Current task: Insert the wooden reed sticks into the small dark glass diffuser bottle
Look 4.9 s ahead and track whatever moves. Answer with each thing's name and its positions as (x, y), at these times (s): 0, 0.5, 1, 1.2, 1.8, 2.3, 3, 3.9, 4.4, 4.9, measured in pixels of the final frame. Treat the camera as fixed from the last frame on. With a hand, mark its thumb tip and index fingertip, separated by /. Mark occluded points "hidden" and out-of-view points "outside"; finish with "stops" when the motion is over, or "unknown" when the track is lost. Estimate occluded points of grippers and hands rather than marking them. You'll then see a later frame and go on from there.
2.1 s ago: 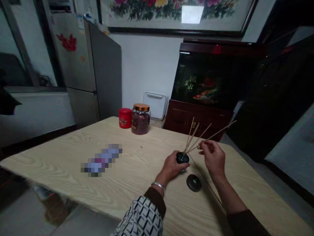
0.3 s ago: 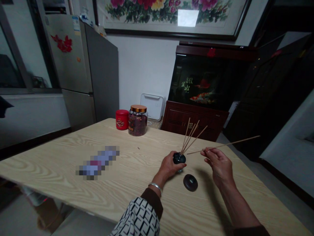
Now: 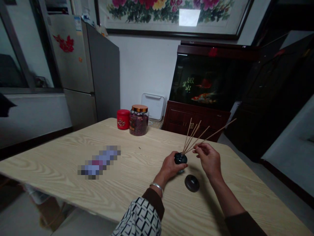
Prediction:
small dark glass diffuser bottle: (181, 161) (180, 160) (181, 159) (182, 155) (182, 149) (182, 149) (182, 149) (181, 155) (181, 159) (179, 162)
bunch of wooden reed sticks: hidden (194, 138) (194, 138) (194, 133) (192, 128) (192, 128) (192, 128) (193, 127) (223, 126) (203, 171)
wooden reed stick: (211, 136) (200, 140) hidden hidden hidden hidden hidden hidden hidden hidden
left hand: (187, 166)/(180, 155) (186, 166)/(180, 155) (184, 172)/(177, 149) (174, 166)/(172, 147) (174, 162)/(175, 154) (187, 151)/(183, 117) (178, 176)/(175, 131) unknown
right hand: (195, 145)/(196, 146) (185, 152)/(186, 157) (180, 162)/(182, 155) (181, 155)/(185, 150) (188, 157)/(189, 154) (237, 151)/(228, 119) (249, 178)/(234, 138) (182, 139)/(182, 138) (209, 136)/(205, 141) (199, 172)/(199, 167)

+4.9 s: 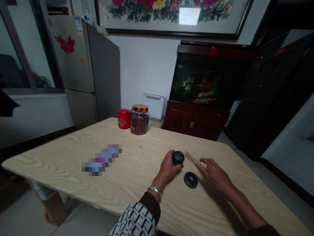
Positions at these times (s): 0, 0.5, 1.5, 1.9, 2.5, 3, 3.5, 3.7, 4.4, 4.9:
round dark bottle lid: (191, 180) (190, 144) (179, 147) (180, 147) (180, 149) stops
bunch of wooden reed sticks: (201, 167) (206, 173) stops
left hand: (182, 166)/(175, 151) (182, 165)/(176, 152) (181, 165)/(176, 152) (181, 165)/(177, 152) (181, 165)/(177, 152) (181, 165)/(177, 152) (183, 165)/(174, 149) (173, 154)/(171, 150) (180, 94)/(183, 130) (172, 123)/(173, 150)
right hand: (198, 168)/(198, 164) (188, 146)/(190, 141) (173, 146)/(176, 137) (175, 148)/(179, 141) (176, 156)/(176, 142) (176, 153)/(178, 148) (187, 152)/(187, 152) (194, 167)/(196, 178) (255, 106)/(236, 139) (230, 130)/(221, 156)

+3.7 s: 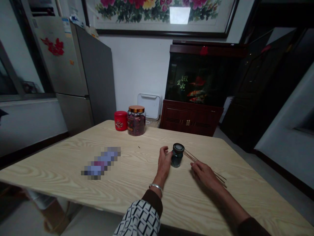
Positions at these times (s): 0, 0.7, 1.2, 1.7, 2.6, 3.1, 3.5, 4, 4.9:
round dark bottle lid: (179, 147) (179, 147) (179, 147) (179, 147) (176, 146) (177, 147) (188, 142) (188, 178) (188, 178)
left hand: (171, 153)/(169, 149) (174, 95)/(179, 128) (168, 123)/(171, 148) (179, 156)/(172, 150) (181, 161)/(176, 152) stops
right hand: (192, 163)/(194, 173) (241, 102)/(227, 133) (221, 125)/(215, 150) (193, 157)/(196, 160) (174, 151)/(176, 143) (175, 154)/(172, 141) (183, 147)/(187, 141) (196, 167)/(198, 166) (202, 148)/(202, 149)

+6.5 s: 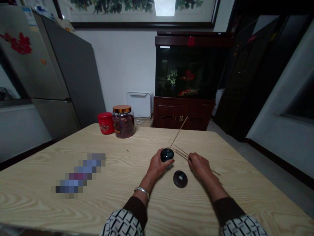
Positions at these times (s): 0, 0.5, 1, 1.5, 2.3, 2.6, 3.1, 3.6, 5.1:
wooden reed stick: (196, 163) (197, 163) (203, 140) (192, 132) (178, 132) (178, 132) (178, 132) (178, 132) hidden
wooden reed stick: hidden hidden hidden hidden (196, 159) (196, 161) (205, 133) (194, 131) (180, 134)
right hand: (191, 159)/(190, 161) (191, 161)/(190, 161) (203, 139)/(203, 138) (192, 131)/(192, 130) (193, 156)/(193, 157) (193, 158)/(192, 160) (203, 135)/(204, 132) (186, 137)/(187, 135) (191, 157)/(191, 159)

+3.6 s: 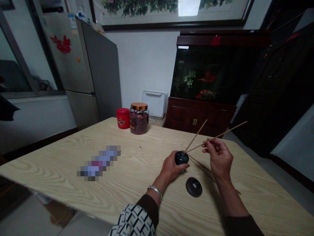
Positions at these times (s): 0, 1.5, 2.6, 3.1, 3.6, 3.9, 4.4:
wooden reed stick: (217, 137) (198, 138) stops
wooden reed stick: hidden (210, 171) (204, 137) (200, 139) stops
wooden reed stick: hidden hidden hidden (211, 175) (210, 174) (222, 147) (215, 140)
right hand: (207, 142)/(208, 140) (207, 165)/(206, 167) (196, 143)/(196, 141) (206, 169)/(207, 170) (207, 169)/(207, 171) (223, 146)/(223, 144) (209, 143)/(211, 142)

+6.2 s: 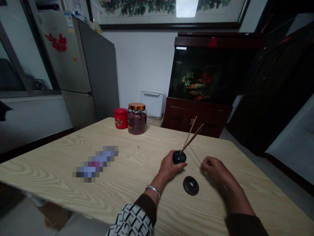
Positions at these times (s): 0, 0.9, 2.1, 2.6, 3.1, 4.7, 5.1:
small dark glass diffuser bottle: (179, 159) (179, 159) (180, 154) (179, 146) (187, 152) (180, 145) (179, 146)
bunch of wooden reed sticks: hidden hidden (192, 133) (190, 125) (198, 125) (190, 124) (189, 121)
wooden reed stick: (203, 165) (210, 136) hidden hidden hidden hidden hidden
left hand: (186, 165)/(179, 153) (186, 165)/(179, 153) (177, 163)/(170, 146) (173, 161)/(173, 153) (184, 148)/(177, 116) (184, 151)/(175, 138) (182, 150)/(178, 140)
right hand: (204, 164)/(203, 166) (200, 142)/(199, 140) (179, 157)/(182, 148) (180, 150)/(185, 144) (226, 144)/(216, 121) (178, 134)/(179, 134) (181, 129)/(178, 135)

